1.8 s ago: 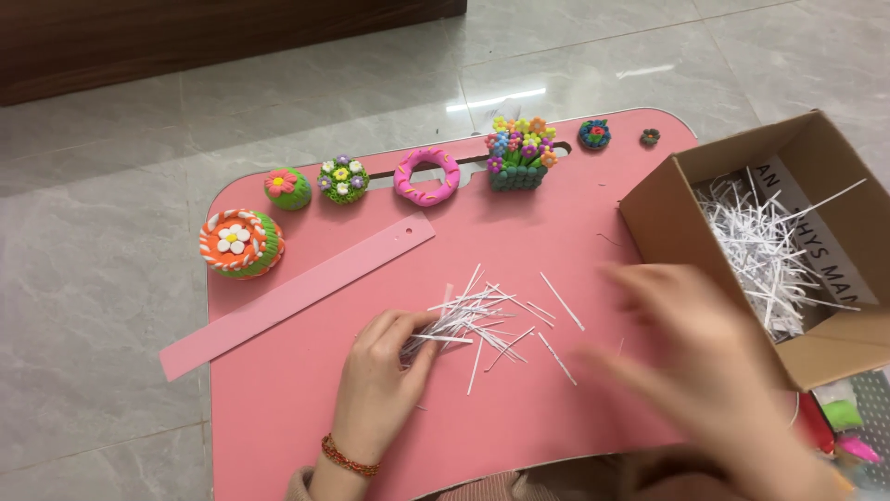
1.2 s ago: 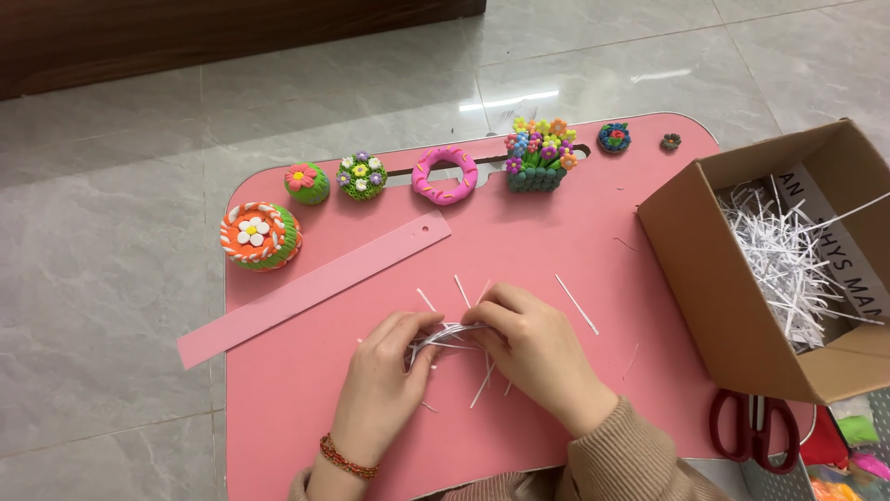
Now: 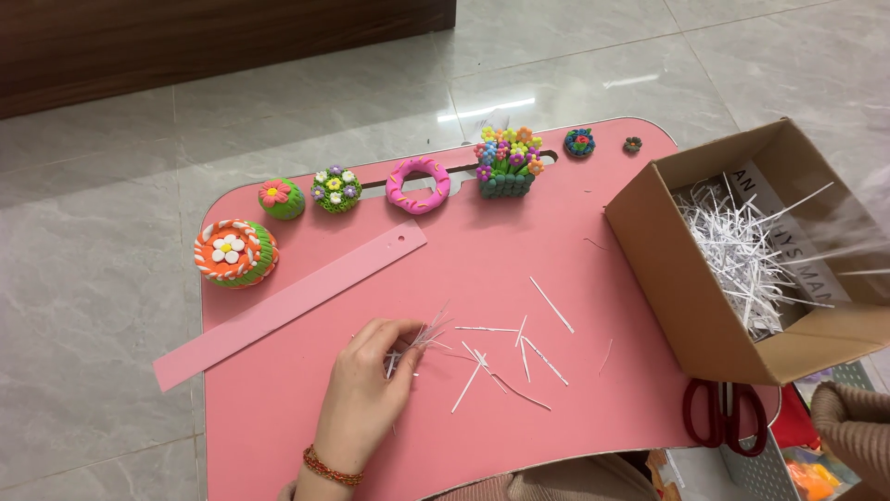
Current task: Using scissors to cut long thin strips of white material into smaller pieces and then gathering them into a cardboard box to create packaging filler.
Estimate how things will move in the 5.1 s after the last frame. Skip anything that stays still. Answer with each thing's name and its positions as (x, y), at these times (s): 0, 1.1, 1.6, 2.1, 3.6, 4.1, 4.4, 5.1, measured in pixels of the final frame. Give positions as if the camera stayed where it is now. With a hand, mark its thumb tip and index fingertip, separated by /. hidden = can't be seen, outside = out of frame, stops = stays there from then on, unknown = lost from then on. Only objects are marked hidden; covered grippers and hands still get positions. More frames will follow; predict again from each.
tangled clump of white shredded paper: (734, 255) (791, 213) (763, 229) (733, 245) (760, 228) (731, 252) (758, 253) (737, 257)
right hand: (833, 416)/(833, 392) (802, 237)/(808, 203) unknown

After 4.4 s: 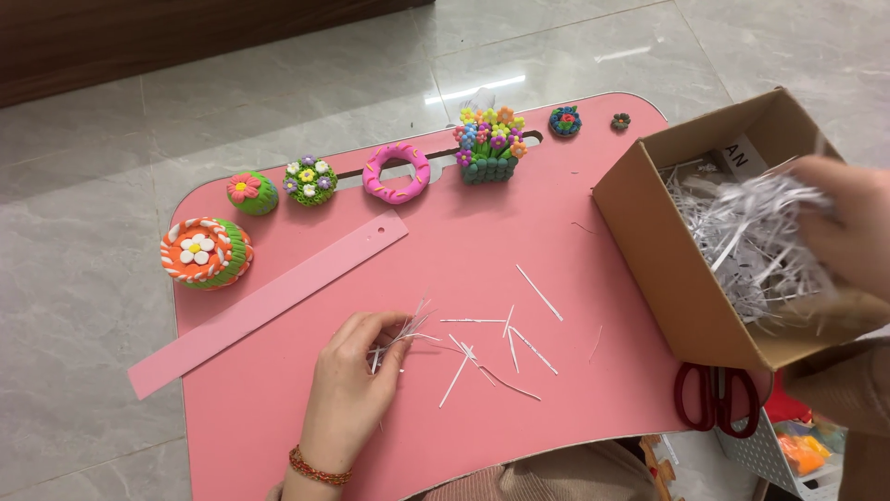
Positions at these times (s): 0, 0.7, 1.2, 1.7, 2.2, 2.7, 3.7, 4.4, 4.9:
tangled clump of white shredded paper: (758, 234) (736, 239) (727, 238) (749, 227) (739, 224) (742, 228) (721, 222) (807, 214) (734, 227)
right hand: (802, 212)/(774, 186) (753, 231)/(740, 208) (735, 305)/(703, 200) (780, 177)/(777, 214) (754, 209)/(772, 184) (756, 212)/(760, 168) (783, 252)/(762, 187) (820, 184)/(846, 157) (738, 261)/(733, 187)

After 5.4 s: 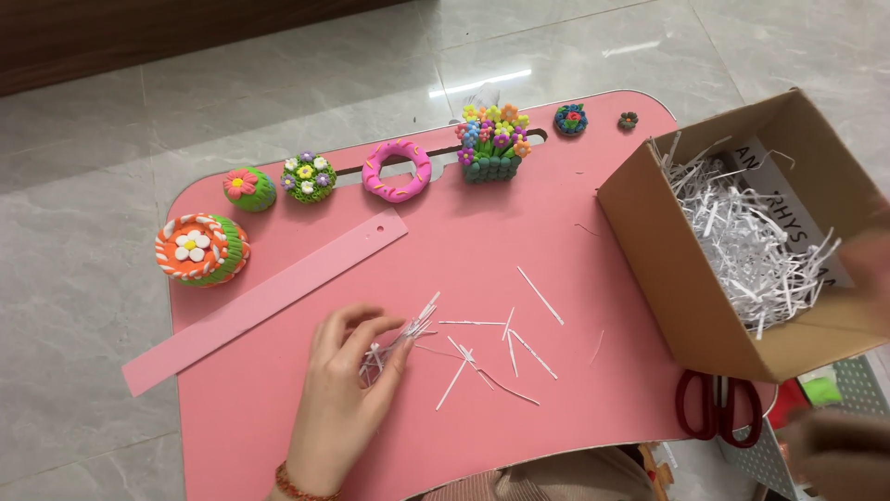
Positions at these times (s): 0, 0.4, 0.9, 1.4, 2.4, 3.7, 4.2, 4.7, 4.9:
small bunch of white paper strips: (402, 338) (397, 350) (467, 344) (462, 344) hidden hidden hidden hidden hidden
few white paper scraps: hidden hidden hidden hidden (526, 352) (506, 400) (544, 384) hidden hidden
left hand: (407, 351)/(401, 325) (402, 396)/(370, 328) (413, 382)/(398, 335) (418, 399)/(412, 356) (435, 400)/(433, 365) (455, 425)/(450, 371) (434, 406)/(440, 382) stops
right hand: (810, 378)/(821, 329) (496, 404)/(538, 302) (510, 410)/(552, 305) (470, 366)/(457, 339) (788, 416)/(734, 460) (498, 439)/(510, 374) (562, 382)/(557, 379) unknown

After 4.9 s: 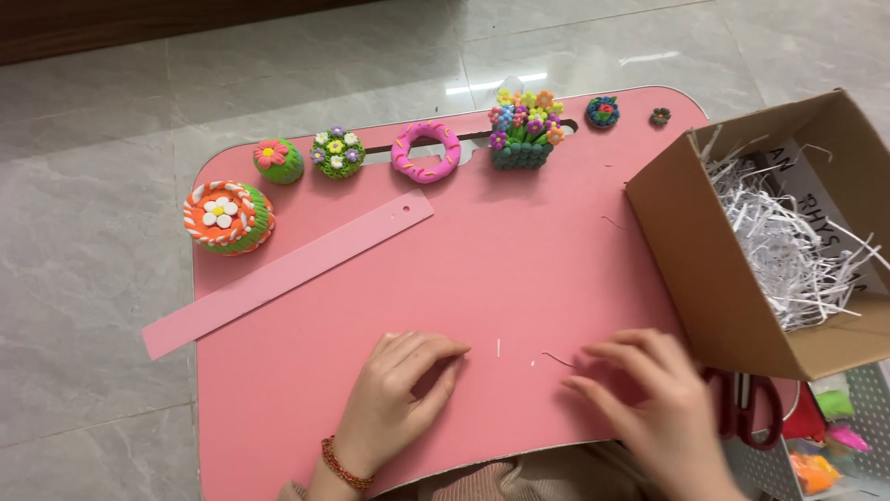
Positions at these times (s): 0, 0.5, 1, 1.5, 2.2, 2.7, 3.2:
brown cardboard box: (772, 234) (772, 234) (772, 234) (775, 232) (773, 197) (724, 246) (662, 300)
left hand: (457, 371)/(465, 353) (456, 377)/(463, 358) (457, 374)/(462, 357) (495, 316)/(507, 289) (591, 218)/(591, 206) (631, 245)/(657, 228) (401, 423)/(414, 368)
right hand: (579, 385)/(592, 352) (499, 350)/(503, 341) (503, 356)/(507, 351) (865, 262)/(880, 286) (804, 320)/(823, 293) (773, 389)/(786, 359) (725, 426)/(721, 411)

